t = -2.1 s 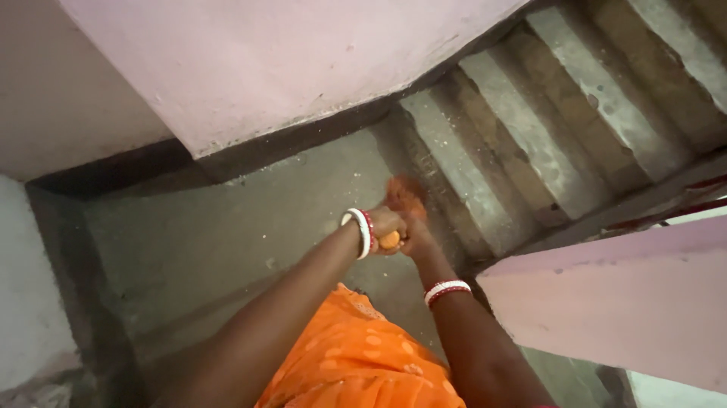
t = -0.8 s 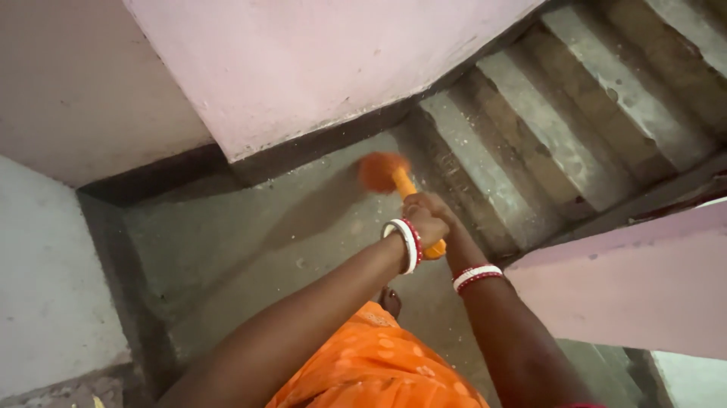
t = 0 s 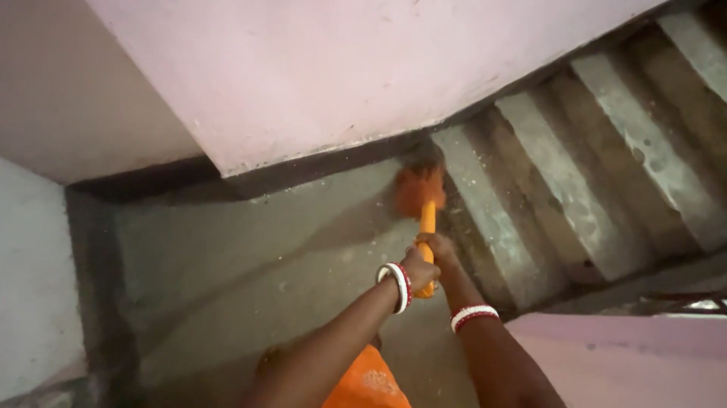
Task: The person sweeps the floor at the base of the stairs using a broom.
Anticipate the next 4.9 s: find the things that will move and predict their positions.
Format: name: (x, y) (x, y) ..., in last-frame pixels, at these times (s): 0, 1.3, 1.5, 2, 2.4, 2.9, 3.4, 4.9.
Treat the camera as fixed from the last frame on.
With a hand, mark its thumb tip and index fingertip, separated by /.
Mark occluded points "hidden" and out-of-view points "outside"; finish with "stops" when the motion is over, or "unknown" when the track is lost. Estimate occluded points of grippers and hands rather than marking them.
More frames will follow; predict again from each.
orange-handled broom: (428, 213) (435, 211) (452, 193) (454, 186) (434, 197) (400, 224) (426, 206) (435, 207)
left hand: (435, 272)/(417, 249) (470, 294)/(444, 258) (484, 277)/(458, 243) (459, 271)/(434, 242) (436, 270)/(418, 253) (422, 294)/(398, 273) (434, 306)/(411, 275) (464, 317)/(433, 277)
right hand: (419, 239)/(419, 236) (436, 238)/(436, 236) (447, 217)/(446, 216) (440, 225)/(437, 227) (417, 235)/(416, 237) (393, 260)/(392, 260) (416, 255)/(416, 253) (433, 259)/(434, 254)

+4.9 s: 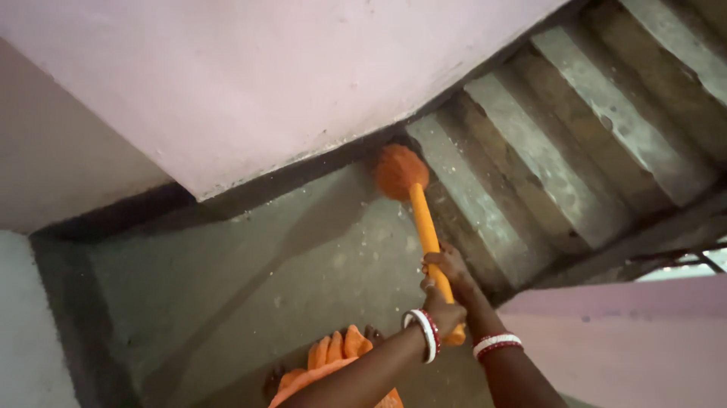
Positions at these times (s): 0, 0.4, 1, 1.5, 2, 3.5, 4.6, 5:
orange-handled broom: (420, 206) (408, 214) (390, 216) (407, 219) (410, 225) (411, 218) (413, 222) (414, 223)
left hand: (463, 312)/(427, 275) (436, 280)/(410, 261) (435, 294)/(401, 273) (448, 322)/(414, 286) (429, 285)/(413, 267) (424, 300)/(405, 278) (446, 330)/(415, 300) (428, 311)/(408, 287)
right hand: (425, 258)/(425, 252) (408, 248)/(408, 249) (396, 258)/(398, 253) (412, 268)/(412, 268) (405, 253)/(405, 256) (403, 262)/(403, 261) (416, 279)/(413, 273) (405, 267)/(408, 265)

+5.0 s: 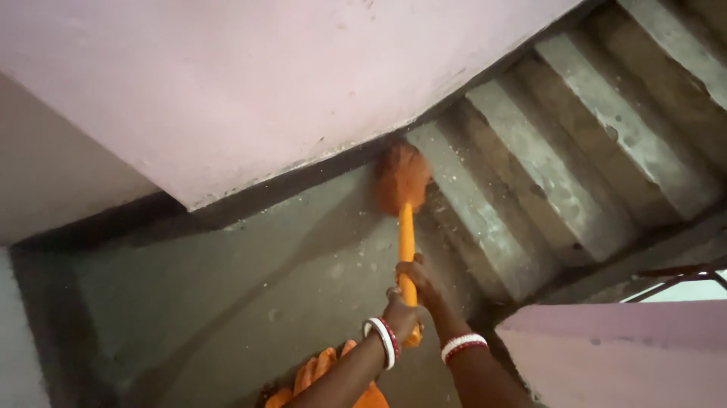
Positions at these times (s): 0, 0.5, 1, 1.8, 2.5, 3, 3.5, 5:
orange-handled broom: (407, 222) (378, 229) (366, 243) (416, 274) (387, 297) (395, 280) (423, 327) (417, 303)
left hand: (420, 313)/(400, 288) (416, 308)/(392, 291) (435, 318)/(411, 294) (446, 338)/(434, 303) (422, 356)/(411, 334) (454, 392)/(405, 341) (439, 384)/(428, 346) (439, 363)/(433, 340)
right hand: (398, 268)/(401, 266) (380, 275)/(383, 268) (388, 302)/(385, 289) (408, 291)/(407, 280) (387, 318)/(388, 312) (408, 323)/(413, 319) (405, 332)/(410, 327) (408, 310)/(409, 309)

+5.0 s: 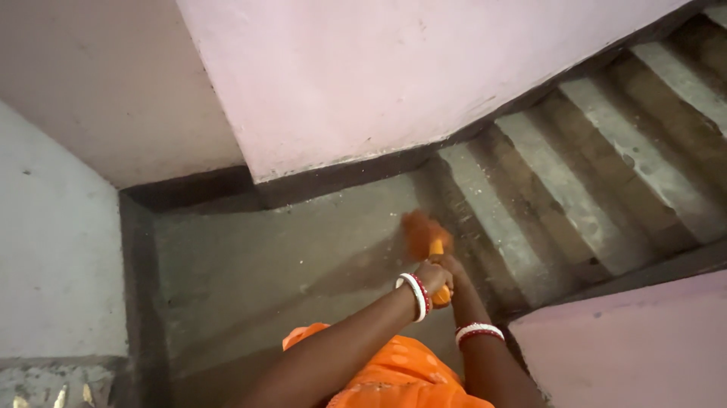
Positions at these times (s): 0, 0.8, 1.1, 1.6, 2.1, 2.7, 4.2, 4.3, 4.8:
orange-handled broom: (435, 246) (411, 226) (424, 212) (442, 239) (423, 251) (409, 230) (429, 235) (441, 240) (469, 294)
left hand: (451, 281)/(447, 270) (447, 262)/(437, 239) (444, 256)/(441, 248) (431, 260)/(432, 260) (435, 264)/(435, 260) (451, 268)/(450, 263) (450, 284)/(445, 270) (452, 287)/(448, 270) (454, 316)/(455, 312)
right hand: (426, 258)/(426, 260) (420, 253)/(419, 256) (419, 224)/(414, 228) (416, 253)/(417, 243) (410, 271)/(411, 263) (427, 264)/(428, 258) (421, 261)/(418, 255) (425, 263)/(423, 257) (451, 286)/(445, 288)

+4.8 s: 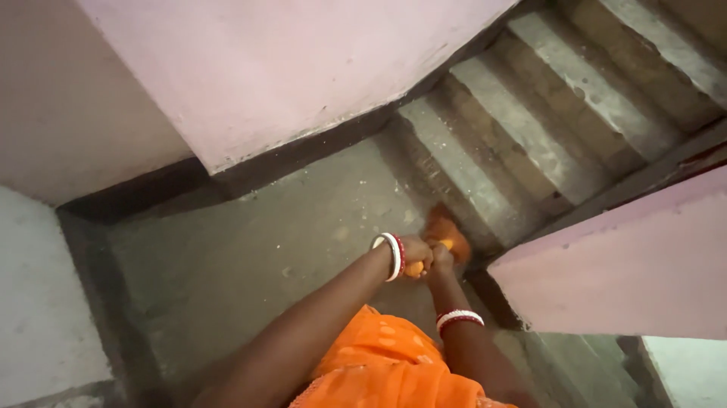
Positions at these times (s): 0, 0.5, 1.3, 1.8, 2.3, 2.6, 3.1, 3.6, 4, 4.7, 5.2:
orange-handled broom: (444, 243) (411, 221) (418, 196) (401, 214) (385, 189) (400, 179) (432, 171) (404, 179) (400, 159) (420, 183) (391, 171)
left hand: (432, 264)/(433, 261) (427, 236)/(416, 219) (421, 236)/(420, 229) (413, 233)/(406, 224) (405, 232)/(386, 213) (410, 228)/(398, 208) (434, 212)/(432, 199) (421, 207)/(414, 197) (419, 207)/(401, 189) (428, 199)/(415, 178) (411, 192)/(397, 177)
right hand: (427, 238)/(423, 242) (394, 230)/(389, 235) (406, 209)/(403, 211) (393, 225)/(391, 229) (383, 205)/(383, 209) (392, 194)/(393, 198) (421, 188)/(421, 193) (396, 192)/(392, 198) (393, 178)/(389, 180) (406, 193)/(402, 197) (385, 184)/(382, 191)

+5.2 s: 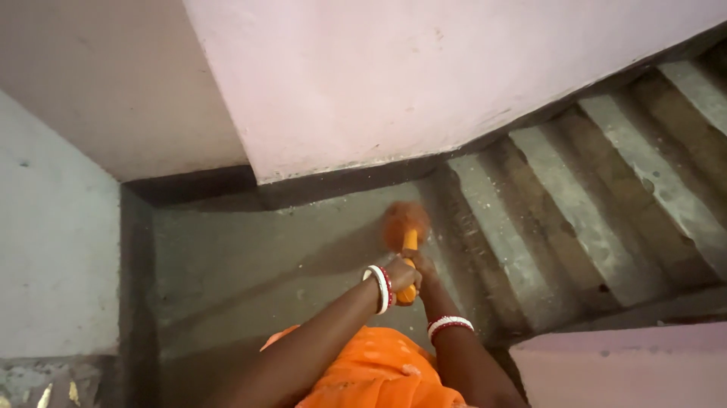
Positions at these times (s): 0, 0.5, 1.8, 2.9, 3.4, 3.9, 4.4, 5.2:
orange-handled broom: (410, 238) (433, 217) (400, 220) (431, 198) (407, 208) (402, 231) (402, 265) (379, 255)
left hand: (423, 272)/(413, 249) (426, 280)/(415, 251) (398, 279)/(393, 255) (433, 247)/(424, 221) (419, 255)/(414, 235) (421, 285)/(405, 256) (384, 292)/(387, 288) (410, 295)/(409, 283)
right hand: (402, 247)/(397, 252) (418, 238)/(418, 240) (390, 242)/(388, 246) (419, 224)/(418, 221) (398, 227)/(396, 231) (393, 244)/(388, 236) (386, 263)/(380, 262) (384, 275)/(382, 279)

